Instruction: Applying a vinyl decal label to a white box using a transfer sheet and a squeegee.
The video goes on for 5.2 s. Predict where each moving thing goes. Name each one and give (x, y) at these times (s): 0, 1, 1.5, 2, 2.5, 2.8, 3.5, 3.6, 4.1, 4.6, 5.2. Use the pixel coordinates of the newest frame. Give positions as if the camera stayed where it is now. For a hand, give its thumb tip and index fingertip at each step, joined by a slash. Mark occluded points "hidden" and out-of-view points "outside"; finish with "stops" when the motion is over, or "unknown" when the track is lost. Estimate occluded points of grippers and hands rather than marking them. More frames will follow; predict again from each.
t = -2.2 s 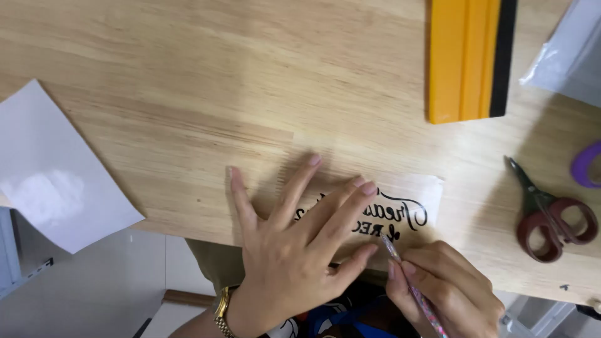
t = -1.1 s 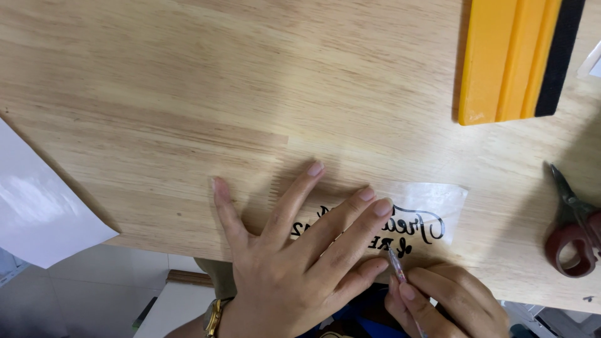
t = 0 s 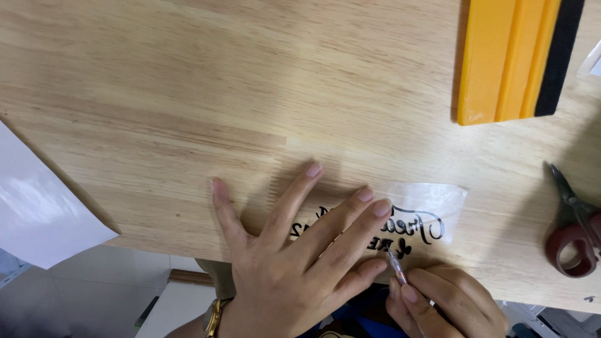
clear transfer sheet with black lettering decal: (374, 226) (375, 227) (378, 230) (382, 236) (380, 240) (378, 237) (375, 236) (376, 236) (383, 243) (366, 242) (363, 236)
pink patterned weeding pen: (409, 297) (409, 297) (416, 301) (417, 308) (424, 312) (426, 315) (430, 318) (431, 318) outside (439, 308) (426, 297)
left hand: (398, 251)/(386, 203) (400, 253)/(385, 204) (395, 248)/(391, 229) (405, 265)/(396, 233) (403, 321)/(388, 241) (388, 275)/(381, 261) (392, 258)/(407, 251) (394, 254)/(406, 251) (397, 265)/(402, 233) (367, 257)/(396, 216) (398, 262)/(393, 210)
right hand: (388, 286)/(402, 286) (384, 284)/(405, 289) (389, 286)/(407, 289) (389, 289)/(410, 294) (391, 281)/(414, 294) (393, 289)/(414, 295) (396, 289)/(417, 297) (397, 293)/(419, 299) outside (404, 283)/(423, 287) (394, 277)/(413, 279)

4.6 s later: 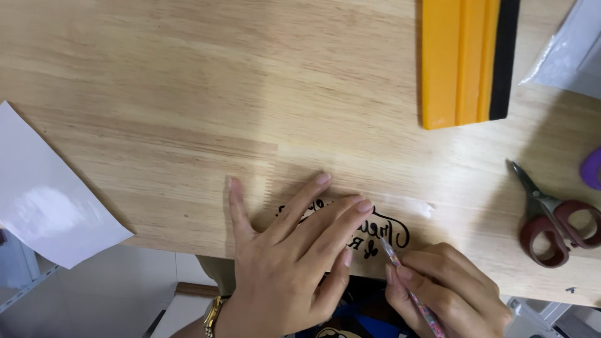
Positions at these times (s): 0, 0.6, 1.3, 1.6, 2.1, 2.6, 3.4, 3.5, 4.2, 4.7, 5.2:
pink patterned weeding pen: (413, 289) (403, 281) (401, 281) (400, 281) (402, 283) (403, 283) (402, 283) (402, 283) (407, 285) (415, 292) (406, 288)
left hand: (347, 244)/(369, 206) (375, 248)/(367, 201) (377, 250)/(370, 203) (380, 252)/(371, 203) (381, 254)/(369, 204) (379, 253)/(369, 204) (386, 249)/(381, 215) (383, 249)/(379, 219) (382, 249)/(373, 221) (386, 246)/(385, 225) (375, 248)/(365, 240)
right hand: (384, 269)/(399, 271) (376, 266)/(391, 266) (374, 263)/(387, 264) (374, 262)/(387, 266) (376, 264)/(392, 269) (376, 264)/(390, 269) (376, 261)/(390, 267) (376, 262)/(390, 268) (382, 267)/(397, 271) (383, 273)/(404, 274) (377, 285)/(395, 291)

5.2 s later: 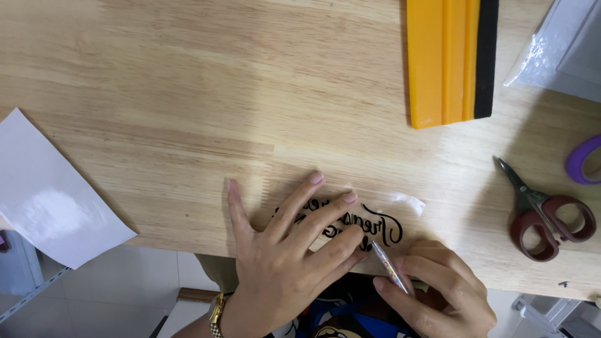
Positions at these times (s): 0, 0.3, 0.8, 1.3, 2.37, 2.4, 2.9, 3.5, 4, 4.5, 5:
clear transfer sheet with black lettering decal: (339, 227) (339, 226) (334, 216) (328, 203) (324, 198) (324, 198) (324, 197) (325, 199) (327, 199) (309, 298) hidden
pink patterned weeding pen: (398, 280) (413, 287) (405, 298) (395, 286) (398, 284) (398, 284) (395, 287) (394, 287) (397, 288) (487, 307) (481, 231)
left hand: (367, 241)/(358, 233) (372, 244)/(360, 220) (371, 246)/(356, 204) (371, 242)/(355, 203) (375, 244)/(353, 197) (374, 244)/(353, 197) (372, 242)/(355, 198) (374, 244)/(354, 199) (377, 245)/(355, 199) (383, 281)/(345, 220) outside
right hand: (371, 278)/(387, 283) (389, 298)/(393, 285) (389, 289)/(405, 290) (372, 270)/(389, 275) (386, 273)/(394, 279) (386, 273)/(394, 278) (380, 274)/(391, 282) (380, 274)/(391, 278) (383, 272)/(391, 283) (448, 274)/(471, 290) (530, 252)/(522, 248)

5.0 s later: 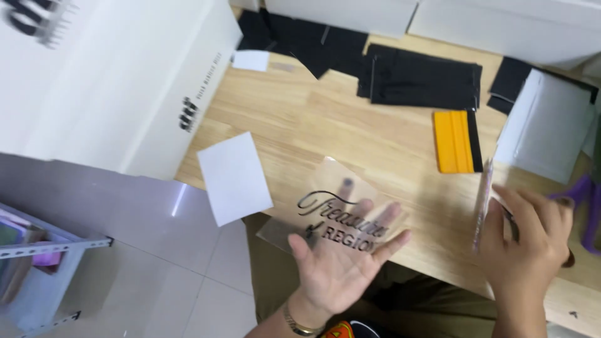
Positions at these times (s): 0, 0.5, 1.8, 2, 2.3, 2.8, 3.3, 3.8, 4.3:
clear transfer sheet with black lettering decal: (340, 221) outside outside (448, 317) stops
tiny black vinyl scrap: (347, 183) (342, 238) (377, 252) (374, 253) (383, 267) (403, 301) (436, 321) outside hidden
left hand: (292, 239)/(348, 183) (283, 327)/(375, 273) (382, 287)/(379, 255) (384, 285)/(376, 254) (379, 278)/(364, 246) (328, 303)/(400, 297) outside/(430, 314) (357, 282)/(438, 308) (363, 266)/(414, 274)
right hand: (503, 198)/(496, 191) (401, 258)/(402, 246) (428, 281)/(435, 280) (431, 269)/(447, 261) (439, 258)/(465, 242) (420, 312)/(422, 300) (441, 312)/(439, 323) (462, 336)/outside outside

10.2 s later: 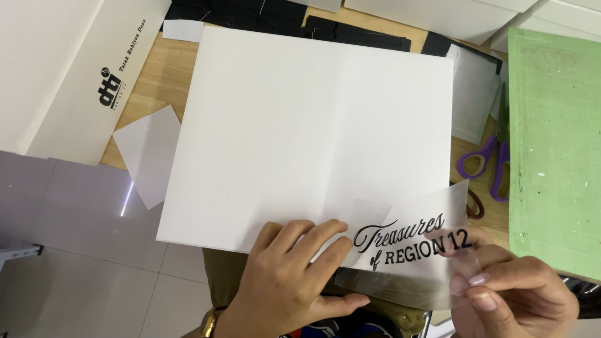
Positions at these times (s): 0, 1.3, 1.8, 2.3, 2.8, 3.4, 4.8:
clear transfer sheet with black lettering decal: (409, 248) (408, 252) (446, 266) (436, 261) (432, 261) (424, 261) (428, 243)
left hand: (376, 293)/(343, 246) (361, 252)/(341, 238) (371, 298)/(346, 251) (374, 211)/(371, 211) (377, 213)/(368, 218) (374, 233)/(373, 222) (382, 211)/(388, 217)
right hand: (477, 290)/(476, 286) (476, 319)/(490, 306) (527, 297)/(511, 295) (500, 286)/(490, 255) (528, 323)/(526, 310) (496, 311)/(500, 316) (486, 276)/(490, 278)

